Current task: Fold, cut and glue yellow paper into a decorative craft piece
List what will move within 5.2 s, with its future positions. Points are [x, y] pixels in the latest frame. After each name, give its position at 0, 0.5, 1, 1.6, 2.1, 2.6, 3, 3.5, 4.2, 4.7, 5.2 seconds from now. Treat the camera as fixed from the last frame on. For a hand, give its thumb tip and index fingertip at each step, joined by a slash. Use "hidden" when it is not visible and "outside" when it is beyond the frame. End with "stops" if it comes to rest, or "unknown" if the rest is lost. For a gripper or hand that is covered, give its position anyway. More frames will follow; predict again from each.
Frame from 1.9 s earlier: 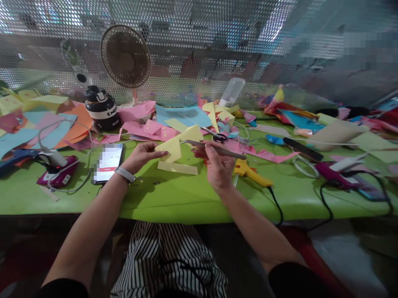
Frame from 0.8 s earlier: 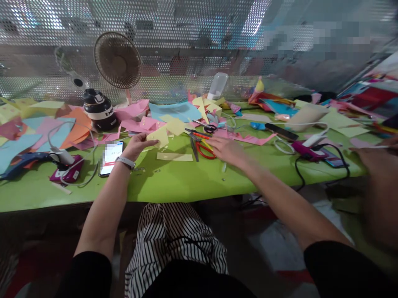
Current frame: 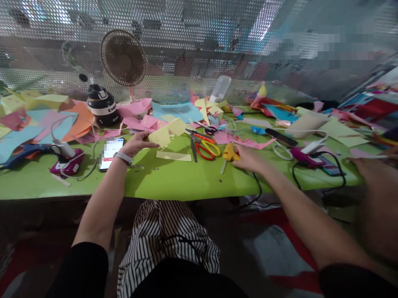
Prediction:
folded yellow paper craft: [167, 132] [168, 130] [168, 133] [169, 139] [171, 141] [170, 141] [171, 140] [171, 139] [167, 133] [163, 126] [163, 125]
yellow hot glue gun: [231, 154] [234, 153] [243, 151] [179, 138] [180, 143] [180, 143] [180, 142] [180, 143] [191, 144] [211, 151] [203, 154]
left hand: [159, 149]/[158, 139] [160, 145]/[159, 138] [161, 146]/[160, 139] [160, 152]/[161, 144] [162, 154]/[161, 146] [162, 153]/[164, 146] [161, 153]/[161, 147] [161, 153]/[161, 147] [160, 146]/[161, 140] [155, 139]/[155, 134] [155, 139]/[154, 134]
right hand: [233, 162]/[230, 148] [235, 161]/[235, 156] [234, 158]/[236, 154] [182, 157]/[181, 155] [181, 161]/[179, 158] unknown

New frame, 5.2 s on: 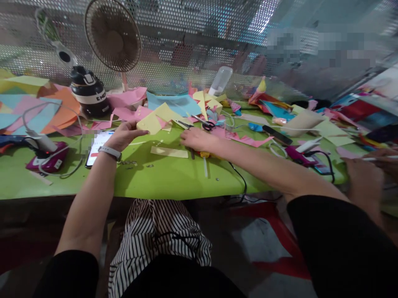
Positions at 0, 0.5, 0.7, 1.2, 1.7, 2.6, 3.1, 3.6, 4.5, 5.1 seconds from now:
folded yellow paper craft: [158, 118] [157, 119] [156, 119] [156, 119] [156, 120] [157, 122] [158, 122] [158, 122] [160, 123] [169, 127]
metal tweezers: [192, 153] [188, 131] [184, 132] [179, 136] [176, 136] [177, 137] [175, 137] [176, 137] [195, 129] [191, 130]
left hand: [149, 133]/[148, 128] [148, 134]/[148, 127] [148, 134]/[148, 127] [149, 134]/[149, 129] [149, 134]/[150, 129] [150, 135]/[149, 130] [150, 135]/[150, 130] [150, 135]/[150, 130] [151, 138]/[151, 132] [159, 144]/[160, 137]
right hand: [187, 142]/[186, 147] [179, 138]/[182, 134] [168, 134]/[177, 138] [164, 144]/[168, 145] [163, 139]/[162, 140] [164, 137]/[164, 140] [163, 139]/[162, 141] [164, 137]/[163, 140] [177, 125]/[176, 128] [176, 128]/[176, 131]

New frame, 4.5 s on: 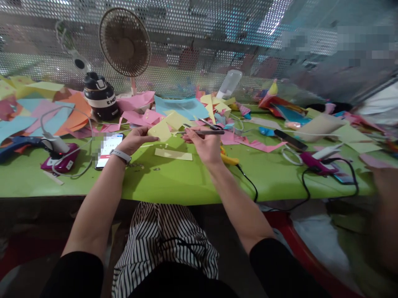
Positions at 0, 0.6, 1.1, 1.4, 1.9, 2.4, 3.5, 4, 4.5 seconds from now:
folded yellow paper craft: [168, 126] [177, 131] stops
left hand: [159, 140]/[159, 135] [166, 147]/[168, 140] stops

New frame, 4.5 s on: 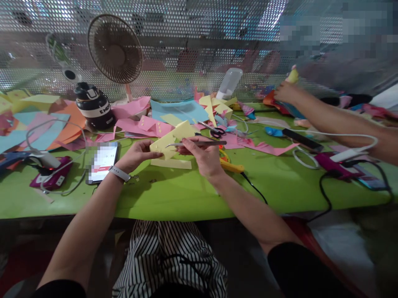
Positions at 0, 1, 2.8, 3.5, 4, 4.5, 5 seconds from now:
folded yellow paper craft: [173, 138] [174, 157] [144, 135] stops
metal tweezers: [199, 143] [200, 141] hidden [195, 152] [195, 152] hidden hidden
yellow hot glue gun: [228, 165] [228, 165] [228, 165] [217, 160] [219, 144] [197, 145] [179, 146]
left hand: [162, 156]/[161, 150] [159, 148]/[157, 154] [157, 138]/[154, 138] [157, 140]/[154, 135] [158, 142]/[156, 136] [162, 144]/[164, 138] [162, 145]/[164, 137]
right hand: [182, 140]/[182, 142] [183, 145]/[185, 138] [190, 147]/[182, 145] [221, 167]/[218, 161] [205, 148]/[206, 149] unknown

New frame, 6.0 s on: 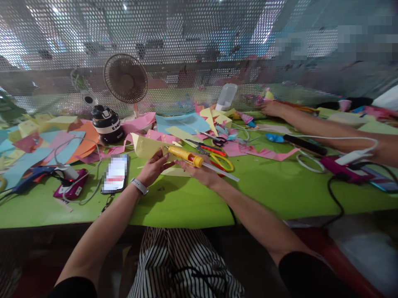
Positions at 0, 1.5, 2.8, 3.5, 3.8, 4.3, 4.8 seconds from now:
folded yellow paper craft: [151, 147] [153, 148] [143, 142] [140, 143] [140, 142] stops
metal tweezers: hidden hidden [202, 161] [187, 151] [188, 150] [186, 156] [184, 158]
yellow hot glue gun: [185, 155] [185, 155] [228, 169] stops
left hand: [169, 155]/[171, 149] [170, 155]/[172, 150] [158, 145]/[156, 142] stops
right hand: [177, 162]/[179, 162] [177, 162]/[182, 164] [205, 157]/[198, 155] [183, 152]/[185, 153] [182, 153]/[183, 154] [172, 156]/[175, 156] [170, 159]/[173, 161]

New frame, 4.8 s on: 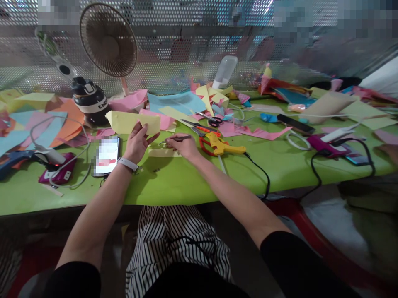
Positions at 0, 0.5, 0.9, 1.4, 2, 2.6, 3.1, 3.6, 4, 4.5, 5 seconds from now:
folded yellow paper craft: [133, 123] [134, 124] [134, 123] [134, 123] [137, 124] [151, 128] [152, 128] [151, 127] [151, 128] stops
metal tweezers: [178, 138] [177, 141] [177, 140] [176, 143] [196, 131] [197, 132] [198, 131] [197, 132] [197, 132] [196, 132] [199, 129]
left hand: [148, 125]/[147, 122] [149, 125]/[147, 125] [149, 125]/[148, 123] [149, 126]/[148, 124] [151, 126]/[150, 125] [167, 134]/[170, 130] [167, 135]/[170, 129] [168, 135]/[170, 130] [168, 136]/[170, 132] [168, 135]/[170, 131] [165, 135]/[165, 130]
right hand: [164, 140]/[167, 142] [162, 142]/[165, 144] [163, 142]/[165, 144] [163, 144]/[164, 146] [179, 129]/[179, 131] [179, 128]/[179, 129] [182, 126]/[181, 128] [180, 128]/[179, 128] [180, 128]/[179, 129] [180, 128]/[179, 129] [185, 125]/[184, 122]

